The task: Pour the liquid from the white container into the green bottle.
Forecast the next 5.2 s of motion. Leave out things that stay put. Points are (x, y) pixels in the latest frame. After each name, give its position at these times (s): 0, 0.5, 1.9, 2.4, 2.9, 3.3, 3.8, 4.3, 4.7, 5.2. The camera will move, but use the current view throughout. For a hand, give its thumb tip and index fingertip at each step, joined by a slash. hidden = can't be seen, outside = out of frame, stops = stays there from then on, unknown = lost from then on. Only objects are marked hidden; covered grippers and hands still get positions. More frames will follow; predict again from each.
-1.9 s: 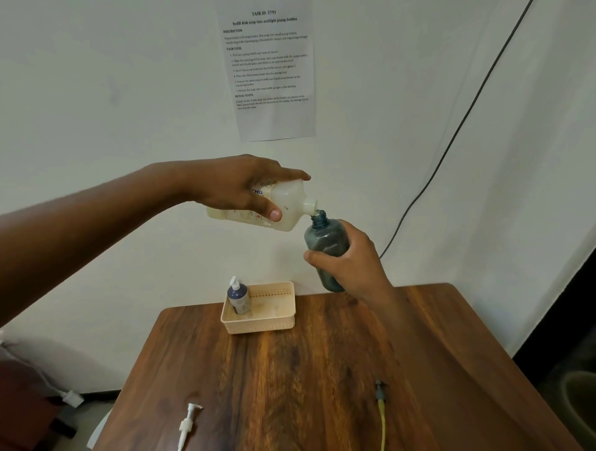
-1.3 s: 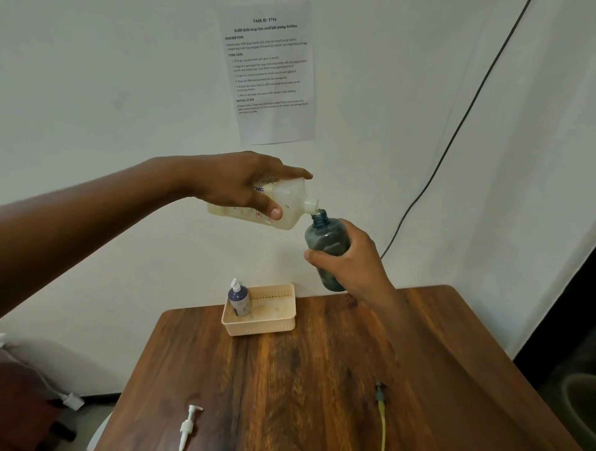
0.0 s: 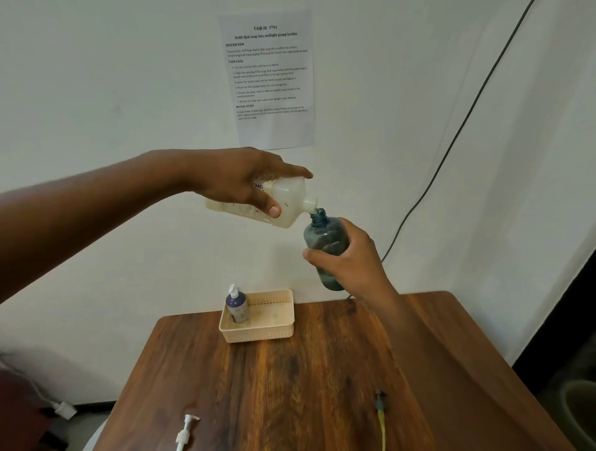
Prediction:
white translucent container: (269, 200) (269, 196) (271, 189) (271, 185) (272, 181) (273, 177) (272, 173) (274, 172) (275, 172) (272, 178)
green bottle: (327, 248) (327, 246) (328, 241) (329, 239) (329, 238) (329, 237) (327, 237) (327, 238) (326, 239) (327, 228)
left hand: (281, 211)/(310, 171) (282, 208)/(311, 170) (284, 201)/(315, 165) (284, 197)/(317, 162) (288, 194)/(319, 161) (285, 193)/(322, 161) (284, 188)/(323, 158) (284, 187)/(324, 158) (284, 188)/(326, 162) (289, 191)/(316, 148)
right hand: (306, 247)/(325, 217) (305, 244)/(326, 214) (305, 240)/(326, 210) (305, 237)/(326, 206) (306, 236)/(328, 204) (305, 236)/(328, 204) (303, 237)/(324, 206) (304, 236)/(325, 206) (304, 238)/(324, 207) (302, 226)/(322, 202)

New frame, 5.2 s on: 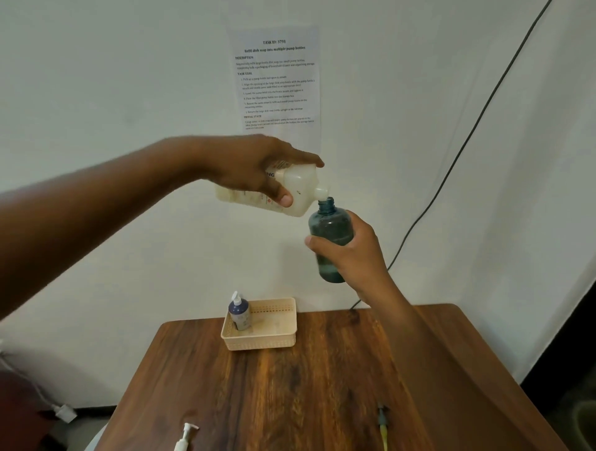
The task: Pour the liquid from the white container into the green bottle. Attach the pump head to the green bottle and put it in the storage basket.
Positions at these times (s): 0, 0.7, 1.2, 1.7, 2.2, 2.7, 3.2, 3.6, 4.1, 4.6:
white translucent container: (277, 189) (244, 292) (205, 393) (188, 449) outside (190, 444) stops
green bottle: (332, 240) (301, 272) (265, 346) (251, 370) (265, 365) (367, 373) (436, 389) (430, 386) (344, 328) (278, 261)
green pump head with yellow tube: (383, 424) (383, 424) (383, 424) (383, 424) (383, 424) (383, 424) (383, 424) (376, 432) (295, 340) (236, 221)
left hand: (294, 203)/(322, 161) (246, 299)/(243, 265) (198, 406)/(201, 367) outside/(176, 430) outside/(187, 413) (291, 400)/(285, 360) (386, 411)/(377, 391) (388, 410)/(386, 407) (300, 339)/(299, 323) (242, 218)/(234, 196)
right hand: (307, 238)/(326, 214) (276, 276)/(295, 251) (241, 359)/(260, 325) (228, 381)/(249, 345) (243, 375)/(264, 343) (343, 375)/(362, 350) (411, 390)/(430, 369) (407, 390)/(422, 368) (323, 331)/(339, 307) (255, 264)/(272, 237)

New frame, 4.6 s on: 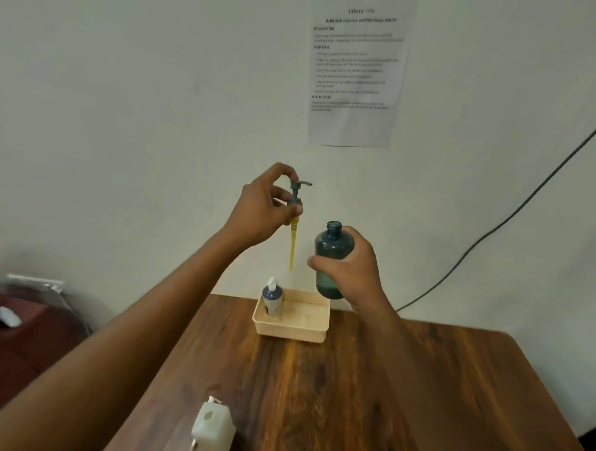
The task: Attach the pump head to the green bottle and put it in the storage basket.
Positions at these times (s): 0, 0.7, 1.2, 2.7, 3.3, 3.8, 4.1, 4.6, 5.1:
green bottle: (332, 259) (314, 251) (322, 246) (338, 246) (339, 246) (342, 247) (344, 245) (341, 253) (349, 261)
green pump head with yellow tube: (294, 209) (307, 128) (322, 187) (340, 190) (343, 187) (344, 186) (346, 183) (343, 192) (349, 204)
left hand: (301, 207)/(296, 182) (315, 127)/(300, 92) (331, 200)/(322, 165) (344, 207)/(337, 142) (345, 203)/(343, 138) (352, 203)/(342, 136) (351, 197)/(337, 132) (352, 211)/(353, 154) (319, 195)/(305, 154)
right hand: (308, 259)/(328, 232) (288, 250)/(311, 219) (293, 237)/(320, 210) (311, 236)/(336, 210) (310, 237)/(334, 208) (312, 235)/(337, 206) (313, 234)/(338, 205) (312, 246)/(333, 216) (329, 252)/(338, 226)

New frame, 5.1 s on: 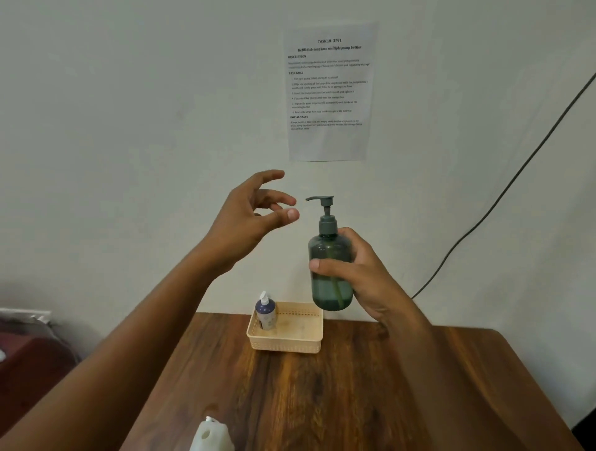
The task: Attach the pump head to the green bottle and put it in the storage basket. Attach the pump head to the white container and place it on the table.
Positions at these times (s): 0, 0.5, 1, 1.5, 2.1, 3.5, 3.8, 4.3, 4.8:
white translucent container: (212, 438) (212, 438) (212, 438) (212, 438) (212, 438) (212, 438) (210, 446) (238, 423) (294, 369)
green bottle: (331, 270) (325, 288) (295, 293) (282, 300) (282, 312) stops
green pump head with yellow tube: (327, 217) (322, 250) (288, 268) (282, 283) (282, 299) stops
white pump head with tube: hidden (205, 424) (205, 424) (205, 424) (205, 424) (205, 424) (205, 424) (212, 421) (245, 361)
left hand: (298, 209)/(284, 173) (269, 265)/(260, 244) (263, 305)/(256, 285) (260, 315)/(257, 299) (253, 329)/(250, 318) (208, 406)/(195, 389) (203, 419)/(193, 401) (216, 433)/(215, 420) (247, 367)/(252, 358)
right hand: (311, 263)/(319, 237) (302, 285)/(312, 259) (285, 293)/(289, 268) (281, 304)/(282, 285) (283, 318)/(283, 301) outside/(231, 387) outside/(217, 422) (226, 444)/(247, 407) (281, 381)/(306, 347)

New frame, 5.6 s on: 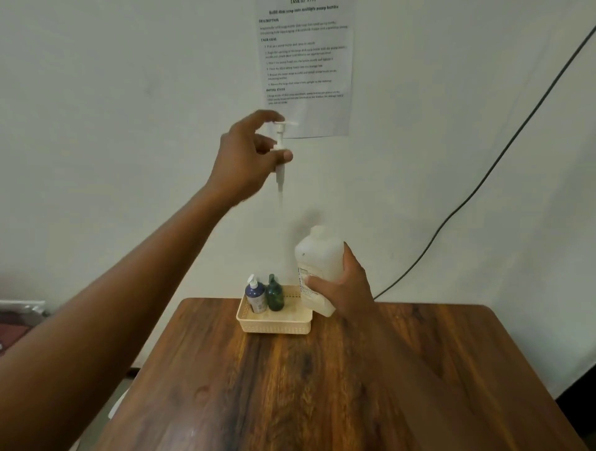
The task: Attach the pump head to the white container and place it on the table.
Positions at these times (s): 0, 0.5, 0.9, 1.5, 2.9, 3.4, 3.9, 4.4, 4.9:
white translucent container: (319, 271) (310, 267) (309, 259) (312, 238) (319, 233) (317, 231) (320, 231) stops
white pump head with tube: (280, 152) (292, 93) (296, 118) (304, 174) (319, 166) (319, 159) (319, 154) (321, 151) (324, 150)
left hand: (289, 153)/(281, 123) (301, 97)/(283, 61) (305, 125)/(291, 87) (315, 183)/(304, 146) (313, 179)/(311, 130) (316, 170)/(315, 127) (325, 173)/(323, 144) (328, 161)/(331, 158) (328, 162)/(331, 155)
right hand: (304, 279)/(326, 247) (293, 278)/(317, 238) (290, 266)/(319, 228) (290, 245)/(322, 212) (299, 234)/(330, 200) (298, 231)/(323, 197) (300, 229)/(330, 194) (302, 228)/(328, 192) (302, 227)/(325, 189)

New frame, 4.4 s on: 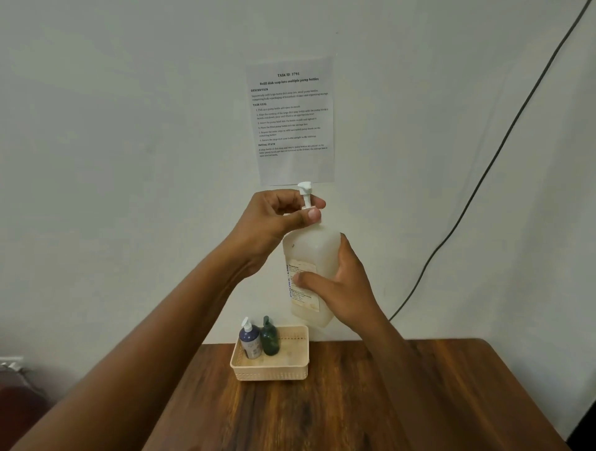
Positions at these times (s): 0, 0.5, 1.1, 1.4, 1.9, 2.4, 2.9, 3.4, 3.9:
white translucent container: (312, 273) (312, 273) (315, 282) (317, 276) (322, 281) (342, 290) (352, 309) (345, 323) (343, 329)
white pump head with tube: (308, 206) (311, 205) (314, 209) (317, 205) (316, 213) (340, 246) (354, 286) (347, 308) (345, 315)
left hand: (315, 213)/(317, 210) (315, 214)/(317, 207) (309, 213)/(326, 206) (317, 207)/(331, 206) (322, 221)/(329, 216) (308, 244)/(305, 228) (316, 303)/(303, 284) (318, 322)/(306, 305) (315, 334)/(303, 316)
right hand: (294, 274)/(317, 239) (294, 273)/(314, 237) (302, 281)/(306, 242) (304, 274)/(314, 238) (309, 285)/(318, 246) (321, 293)/(349, 263) (334, 314)/(360, 294) (332, 330)/(351, 314) (330, 335)/(352, 323)

